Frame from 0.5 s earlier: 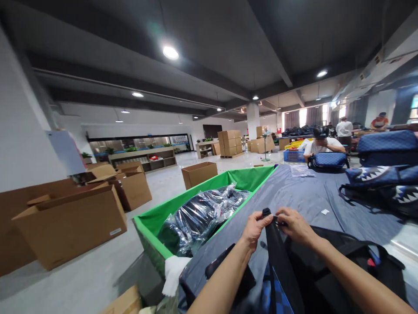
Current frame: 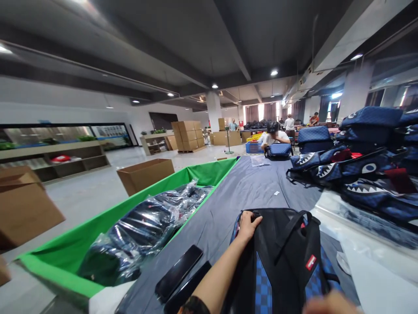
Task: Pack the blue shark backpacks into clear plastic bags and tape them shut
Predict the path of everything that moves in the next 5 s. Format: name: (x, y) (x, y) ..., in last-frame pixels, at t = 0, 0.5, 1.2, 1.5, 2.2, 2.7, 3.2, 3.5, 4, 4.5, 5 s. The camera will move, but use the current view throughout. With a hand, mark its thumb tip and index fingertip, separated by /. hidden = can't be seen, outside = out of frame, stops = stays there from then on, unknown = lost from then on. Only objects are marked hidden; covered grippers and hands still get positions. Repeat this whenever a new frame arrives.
blue checkered shark backpack: (281, 262) (282, 259) (288, 285) (281, 280) (274, 266) (276, 267) (289, 296) (282, 268) (283, 268) (278, 259) (277, 256)
left hand: (262, 216)/(258, 215) (307, 228)/(316, 213) outside/(302, 313) outside (237, 220)/(236, 224) (252, 227)/(252, 214) (260, 230)/(260, 231) (285, 233)/(271, 220) (283, 243)/(272, 225) (283, 240)/(272, 224) (275, 238)/(275, 221)
right hand: (309, 271)/(308, 275) (313, 216)/(314, 215) (307, 198)/(303, 203) (290, 197)/(288, 203) (272, 211)/(274, 208) (281, 222)/(279, 215) (286, 230)/(283, 228) (278, 216)/(280, 217) (290, 213)/(283, 206) (271, 212)/(273, 209) (242, 215)/(243, 210)

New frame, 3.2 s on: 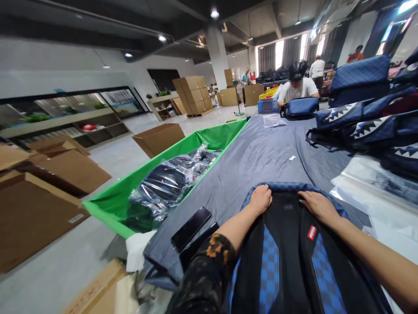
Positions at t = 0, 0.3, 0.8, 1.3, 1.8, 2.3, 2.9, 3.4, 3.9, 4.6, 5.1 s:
blue checkered shark backpack: (297, 257) (292, 234) (293, 233) (289, 225) (287, 221) (290, 255) (291, 250) (293, 240) (293, 245) (277, 246) (280, 240)
clear plastic bag: (379, 179) (379, 179) (379, 179) (379, 179) (379, 179) (379, 179) (379, 179) (379, 179) (379, 179) (379, 179) outside
left hand: (271, 199)/(270, 199) (302, 207)/(284, 189) (297, 214)/(285, 194) (297, 211)/(285, 193) (287, 207)/(289, 190) (281, 203)/(287, 202) (306, 259)/(302, 260) (289, 232)/(290, 221) outside/(269, 292) (294, 254)/(296, 225) (292, 257)/(295, 226)
right hand: (302, 200)/(298, 197) (293, 185)/(294, 186) (308, 183)/(300, 174) (285, 180)/(287, 177) (252, 182)/(253, 177) (288, 224)/(284, 212) (287, 249)/(277, 242) (290, 281)/(288, 282) (286, 281)/(287, 286) (297, 254)/(292, 232) (353, 196)/(362, 203)

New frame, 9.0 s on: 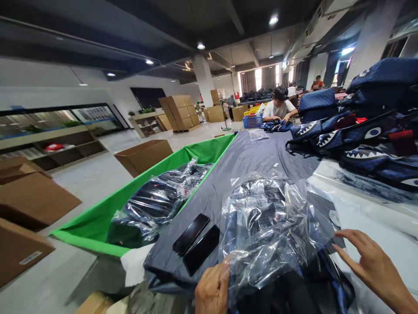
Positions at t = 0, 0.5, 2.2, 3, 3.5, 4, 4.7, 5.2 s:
blue checkered shark backpack: (278, 249) (278, 249) (278, 249) (278, 249) (278, 249) (272, 220) (274, 204) (274, 204)
clear plastic bag: (274, 227) (269, 224) (266, 171) (275, 219) (271, 241) (276, 222) stops
left hand: (223, 269)/(234, 255) (212, 255)/(215, 246) (226, 175)/(224, 180) (207, 245)/(209, 235) (169, 289)/(163, 271) (240, 252)/(240, 250) unknown
right hand: (333, 246)/(331, 236) (326, 257)/(336, 260) (301, 178)/(295, 179) unknown

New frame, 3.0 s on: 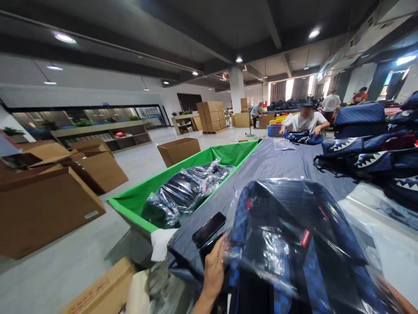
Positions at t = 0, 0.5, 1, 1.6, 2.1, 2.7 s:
blue checkered shark backpack: (294, 253) (294, 253) (293, 238) (296, 223) stops
clear plastic bag: (297, 240) (289, 263) (297, 244) stops
left hand: (224, 247)/(226, 237) (185, 279)/(182, 259) (254, 264)/(254, 263) unknown

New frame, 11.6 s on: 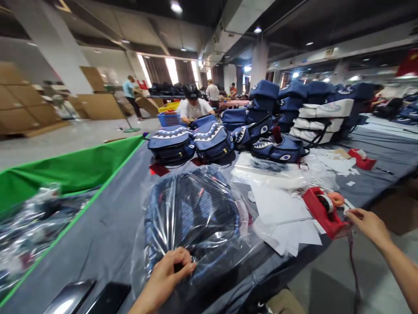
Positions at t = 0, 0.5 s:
strip of clear tape: (349, 206) (349, 223)
right hand: (343, 211)/(345, 217) (354, 220)/(358, 227)

